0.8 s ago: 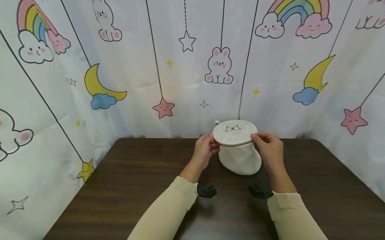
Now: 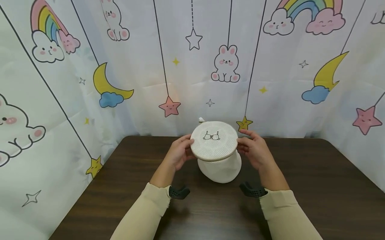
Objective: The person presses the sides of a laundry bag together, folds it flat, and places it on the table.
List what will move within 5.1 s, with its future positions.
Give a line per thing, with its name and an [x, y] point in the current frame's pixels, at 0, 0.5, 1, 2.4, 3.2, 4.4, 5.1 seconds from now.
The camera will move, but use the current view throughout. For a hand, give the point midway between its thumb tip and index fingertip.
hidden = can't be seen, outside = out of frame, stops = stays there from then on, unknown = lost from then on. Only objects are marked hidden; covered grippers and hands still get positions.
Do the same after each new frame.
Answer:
white round mesh laundry bag: [217, 151] [215, 151] [218, 154] [221, 167] [215, 160] stops
left hand: [197, 137] [196, 137] [202, 140] [205, 155] [202, 153] stops
right hand: [240, 134] [238, 135] [236, 137] [235, 157] [232, 156] [228, 159] [225, 157]

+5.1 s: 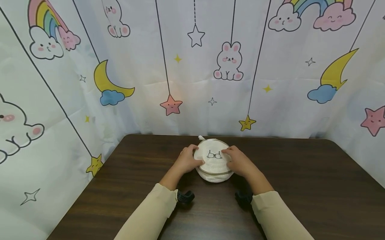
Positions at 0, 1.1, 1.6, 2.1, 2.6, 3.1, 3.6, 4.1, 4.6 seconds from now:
left hand: [203, 155] [207, 161] [206, 160] [209, 158] [210, 164] [210, 165] [211, 163] [213, 159] [220, 167]
right hand: [227, 157] [220, 162] [220, 162] [226, 158] [225, 159] [224, 160] [224, 158] [222, 161] [222, 163]

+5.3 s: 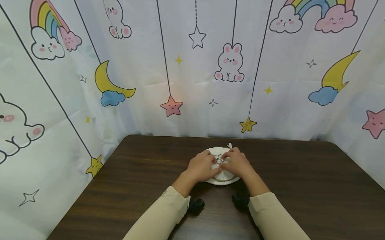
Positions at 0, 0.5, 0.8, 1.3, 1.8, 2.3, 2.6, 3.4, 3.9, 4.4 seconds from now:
left hand: [219, 168] [216, 164] [216, 164] [218, 165] [219, 168] [218, 164] [218, 164] [217, 165] [214, 161] [214, 165]

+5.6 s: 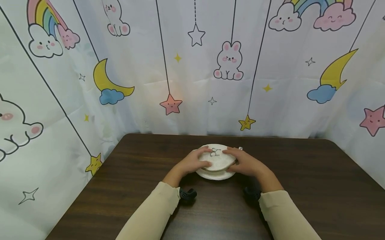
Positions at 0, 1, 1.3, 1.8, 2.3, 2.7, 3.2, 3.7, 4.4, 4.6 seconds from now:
right hand: [226, 161] [233, 158] [236, 157] [230, 155] [233, 158] [233, 155] [233, 158] [228, 160] [229, 155] [229, 155]

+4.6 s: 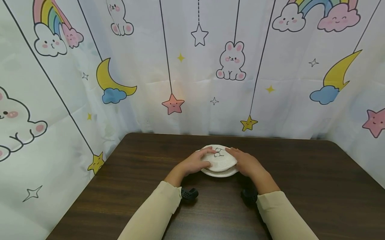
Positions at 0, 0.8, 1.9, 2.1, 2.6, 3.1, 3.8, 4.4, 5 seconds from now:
left hand: [217, 159] [221, 162] [223, 166] [223, 165] [219, 162] [220, 165] [220, 164] [219, 166] [220, 168]
right hand: [231, 156] [230, 161] [232, 160] [231, 160] [227, 162] [226, 163] [229, 164] [233, 162] [232, 163]

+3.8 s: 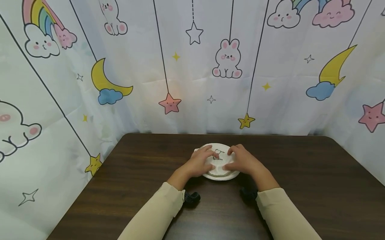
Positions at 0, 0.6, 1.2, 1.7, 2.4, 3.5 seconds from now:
left hand: [218, 163] [217, 165] [218, 166] [218, 164] [220, 155] [222, 155]
right hand: [227, 162] [231, 160] [230, 161] [224, 152] [221, 155] [220, 155]

